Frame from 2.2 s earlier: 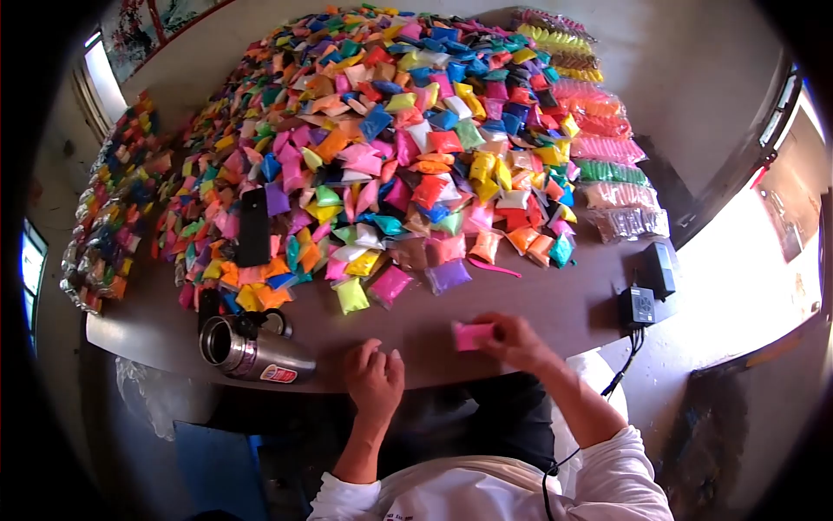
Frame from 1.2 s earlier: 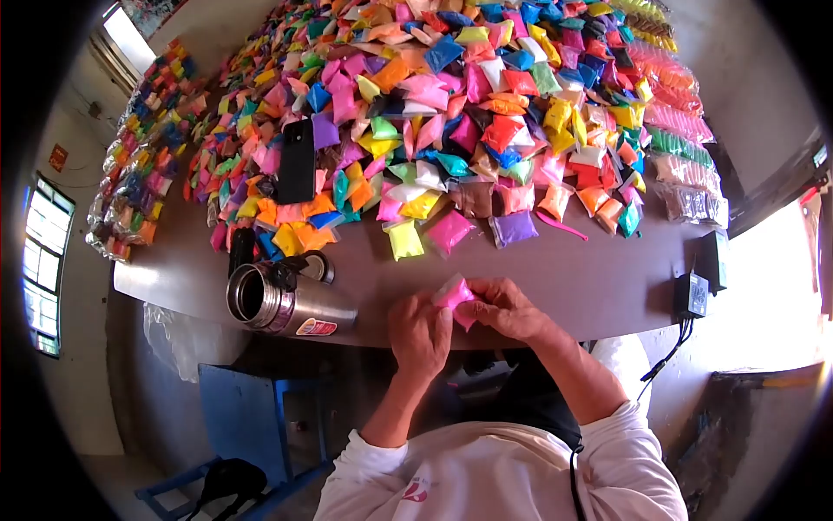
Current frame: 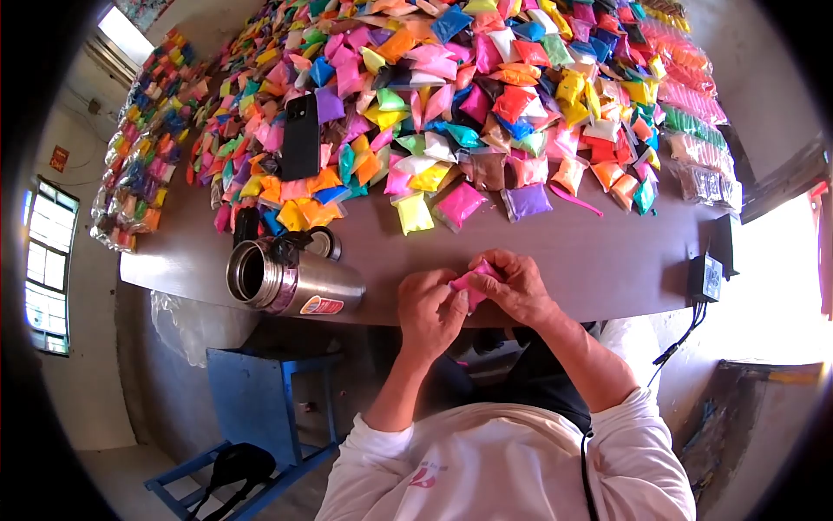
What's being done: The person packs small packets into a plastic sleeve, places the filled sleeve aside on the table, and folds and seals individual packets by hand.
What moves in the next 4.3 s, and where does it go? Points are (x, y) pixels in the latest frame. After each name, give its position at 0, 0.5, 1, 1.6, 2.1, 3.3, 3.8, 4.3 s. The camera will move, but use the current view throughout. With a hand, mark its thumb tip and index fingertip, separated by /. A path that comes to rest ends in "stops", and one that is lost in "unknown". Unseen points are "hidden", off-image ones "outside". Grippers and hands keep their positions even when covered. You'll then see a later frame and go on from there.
pink clay packet: (475, 284) (463, 272) (470, 271) (477, 269) hidden hidden hidden hidden
stainless steel thermos: (295, 280) (295, 280) (297, 270) (333, 320) (345, 495) outside hidden hidden
left hand: (465, 293)/(458, 287) (464, 288)/(455, 283) (467, 298)/(457, 284) (461, 302)/(451, 292) (458, 314)/(446, 302) (458, 319)/(447, 304) stops
right hand: (473, 279)/(473, 265) (474, 257)/(480, 232) (299, 334)/(295, 218) (318, 373)/(286, 277) (335, 493)/(267, 501) unknown

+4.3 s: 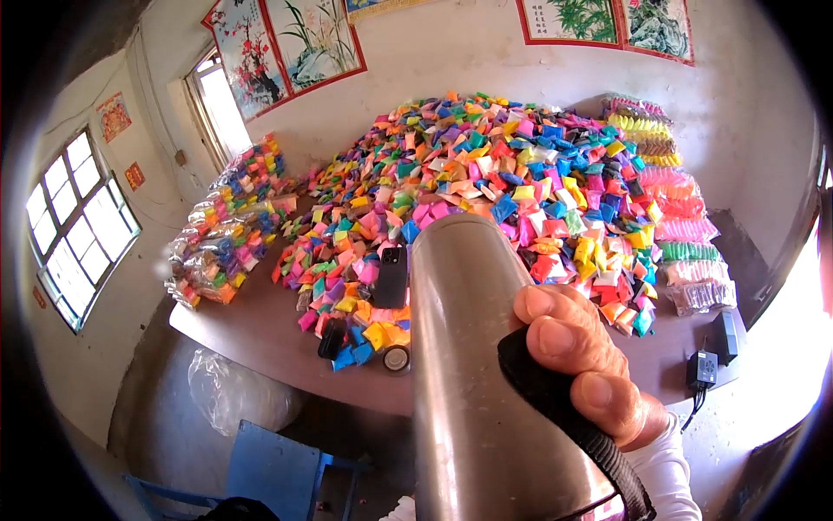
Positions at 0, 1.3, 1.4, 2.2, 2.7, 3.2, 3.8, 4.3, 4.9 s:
stainless steel thermos: (488, 384) (443, 346) (429, 340) (398, 361) stops
left hand: (498, 416)/(491, 401) (505, 401)/(495, 384) (506, 406)/(499, 391) (508, 410)/(496, 393) (504, 398)/(497, 393) (512, 402)/(499, 403) (516, 404)/(498, 409) (510, 398)/(498, 396) (509, 397)/(499, 396)
right hand: (524, 397)/(562, 362) (415, 393)/(432, 337) (409, 384)/(430, 332) (409, 396)/(430, 331) (520, 395)/(529, 374) (514, 388)/(512, 380) (515, 395)/(508, 393) (509, 390)/(505, 380) (509, 391)/(504, 384)

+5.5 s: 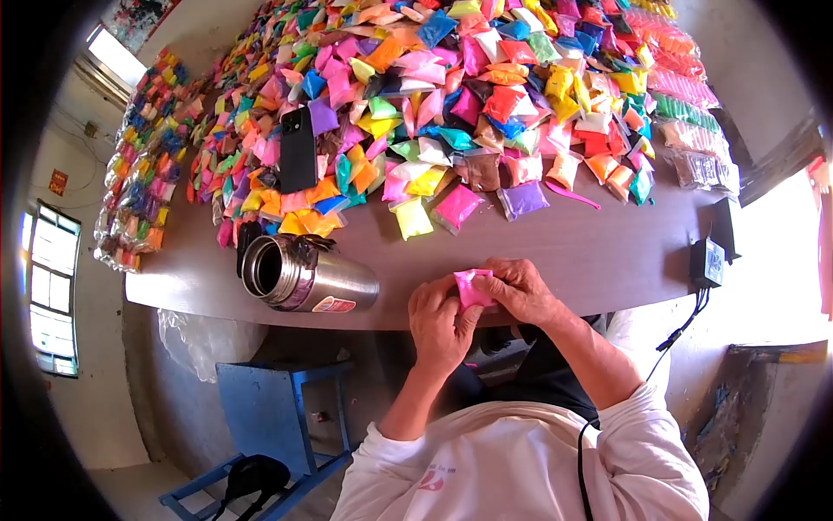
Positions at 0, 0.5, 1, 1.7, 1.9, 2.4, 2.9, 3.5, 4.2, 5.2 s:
pink clay packet: (474, 288) (476, 284) (473, 294) (496, 289) (473, 294) (477, 286) (478, 288) (485, 284) (489, 275) (473, 281)
right hand: (480, 278)/(472, 283) (479, 288)/(469, 278) (478, 294)/(466, 280) (477, 295)/(488, 294) (472, 289)/(471, 291) (474, 291)/(467, 289) (479, 283)/(473, 290) (482, 291)/(468, 278) (489, 285)/(479, 265) (472, 288)/(469, 286)

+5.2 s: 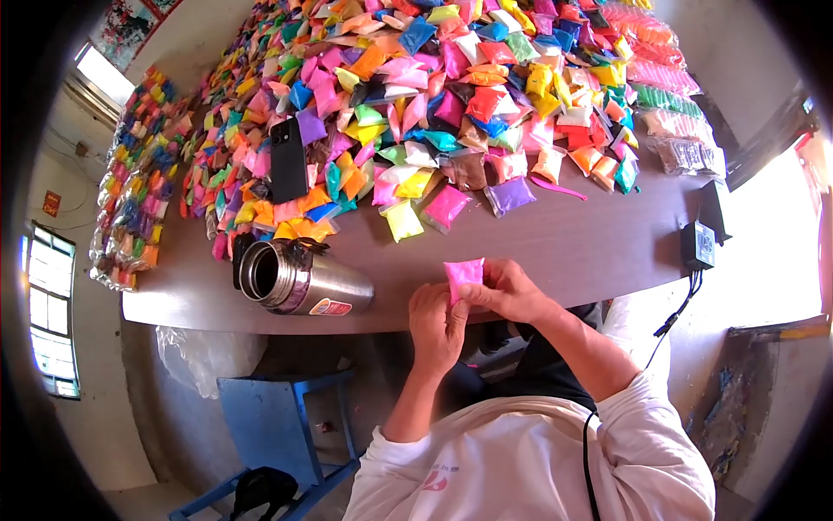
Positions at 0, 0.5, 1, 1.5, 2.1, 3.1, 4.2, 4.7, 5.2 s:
pink clay packet: (465, 277) (482, 301) (526, 315) (510, 306) (507, 308) (507, 302) (502, 301) (511, 299) (511, 298)
thin pink plastic tool: (558, 189) (558, 189) (558, 189) (558, 189) (555, 207) hidden hidden hidden (521, 278)
left hand: (468, 299)/(460, 294) (474, 318)/(476, 312) (508, 324)/(535, 331) (501, 315)/(520, 337) (501, 317)/(520, 340) (501, 313)/(520, 339) (507, 308)/(517, 345) stops
right hand: (464, 283)/(461, 282) (488, 294)/(477, 307) (528, 303)/(521, 310) (577, 190)/(579, 185) (574, 211)/(578, 213) (525, 303)/(533, 302) (519, 286)/(527, 287) (533, 300)/(537, 296) (538, 277)/(544, 278)

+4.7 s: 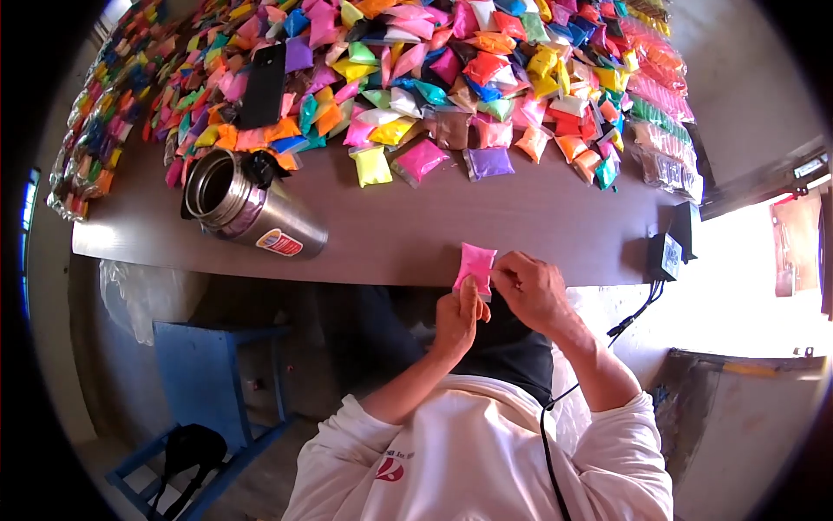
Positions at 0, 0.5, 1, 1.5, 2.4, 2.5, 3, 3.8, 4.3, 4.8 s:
thin pink plastic tool: hidden (490, 246) hidden hidden hidden hidden (482, 233) (491, 255) (500, 231) (489, 237)
right hand: (499, 271)/(503, 269) (506, 250)/(512, 252) (493, 268)/(504, 270) (496, 255)/(505, 260) (485, 255)/(497, 257) (484, 252)/(496, 254) (495, 231)/(505, 235) (499, 257)/(509, 260) (507, 239)/(511, 238) (488, 252)/(489, 243)

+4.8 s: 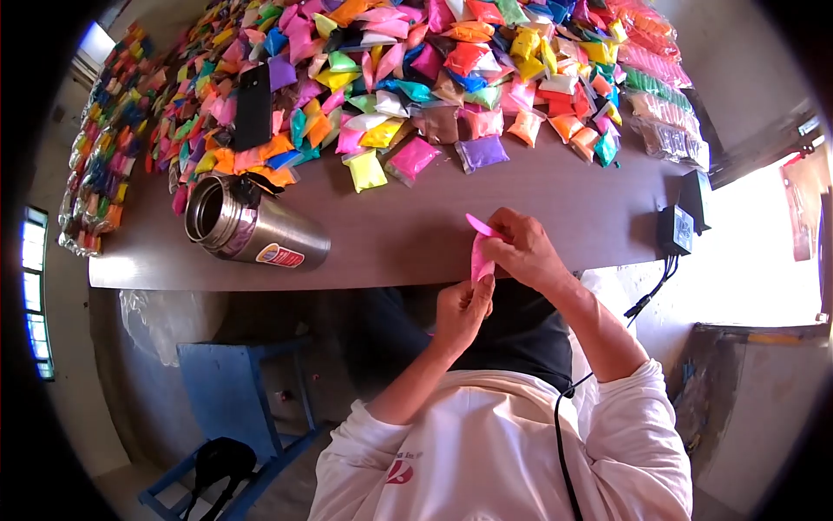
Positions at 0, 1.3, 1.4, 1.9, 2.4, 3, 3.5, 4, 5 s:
thin pink plastic tool: (485, 228) (492, 231) (478, 239) (486, 247) (480, 245) (462, 267) (469, 238) (471, 241) (475, 246)
left hand: (489, 277)/(487, 307) (471, 268)/(485, 308) (470, 270)/(485, 308) (472, 270)/(488, 308) (473, 265)/(480, 309) (479, 269)/(482, 313) (477, 262)/(482, 309) (477, 268)/(481, 314) (472, 265)/(476, 312)
right hand: (487, 243)/(489, 234) (500, 237)/(505, 233) (492, 243)/(496, 237) (494, 257)/(494, 252) (494, 243)/(495, 240) (486, 264)/(486, 259) (484, 236)/(493, 237) (493, 256)/(503, 258) (488, 244)/(498, 245)

